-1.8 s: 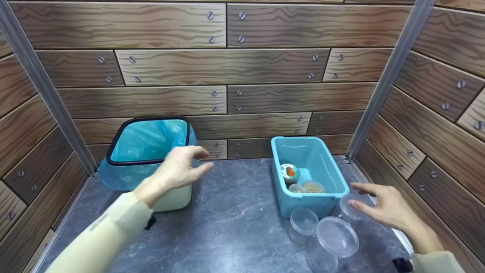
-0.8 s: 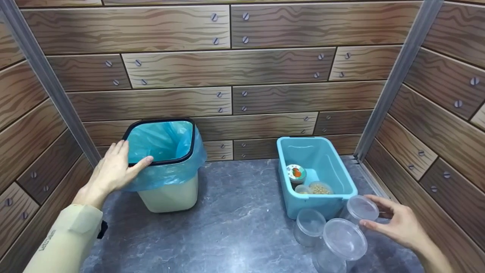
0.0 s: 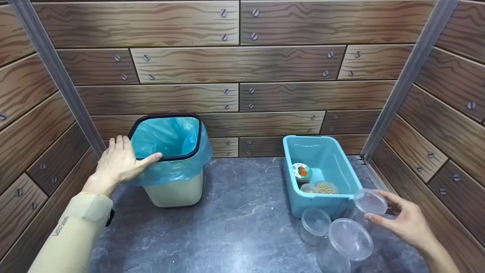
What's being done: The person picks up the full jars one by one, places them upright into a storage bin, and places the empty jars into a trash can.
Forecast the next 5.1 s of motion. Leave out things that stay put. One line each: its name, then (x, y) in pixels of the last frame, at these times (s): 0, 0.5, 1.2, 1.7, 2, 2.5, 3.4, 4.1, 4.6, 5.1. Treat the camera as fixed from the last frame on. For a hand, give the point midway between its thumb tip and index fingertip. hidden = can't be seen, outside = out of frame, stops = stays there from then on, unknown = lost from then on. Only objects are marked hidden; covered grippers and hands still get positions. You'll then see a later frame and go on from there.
tall narrow clear plastic jar: (364, 213) (367, 198) (348, 160) (306, 138) (274, 125) (218, 105) (175, 123) (174, 128) hidden hidden
right hand: (372, 205) (375, 186) (354, 145) (315, 120) (285, 107) (227, 87) (184, 110) (180, 115) (201, 118) (227, 131)

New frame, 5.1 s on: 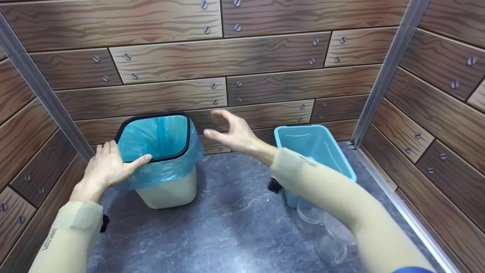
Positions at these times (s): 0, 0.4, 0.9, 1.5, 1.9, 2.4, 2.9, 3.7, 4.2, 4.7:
large wide clear plastic jar: (335, 240) (335, 240) (335, 240) (335, 240) (335, 240) (335, 240) (336, 233) (327, 225) (312, 203) (298, 190)
right hand: (217, 127) (237, 151) (262, 169) (296, 177) (315, 193) (341, 220) (345, 229) (341, 214) (327, 192) (308, 175)

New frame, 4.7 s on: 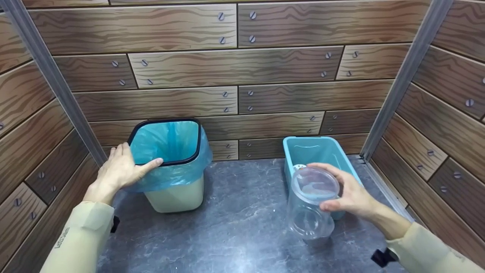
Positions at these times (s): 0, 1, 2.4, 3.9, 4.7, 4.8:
large wide clear plastic jar: (311, 202) (268, 179) (193, 111) (159, 145) stops
right hand: (318, 187) (275, 167) (206, 99) (207, 130) (241, 160) (246, 167)

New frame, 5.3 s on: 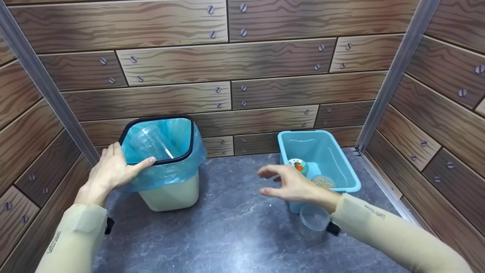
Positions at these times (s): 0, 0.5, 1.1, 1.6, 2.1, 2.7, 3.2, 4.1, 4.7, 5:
short clear plastic jar: (314, 222) (314, 221) (313, 220) (313, 222) (301, 231) (291, 233) (272, 215) (230, 142) (182, 127) (168, 135)
right hand: (265, 186) (289, 209) (314, 213) (315, 216) (306, 225) (296, 224) (278, 208) (237, 139) (189, 123) (177, 131)

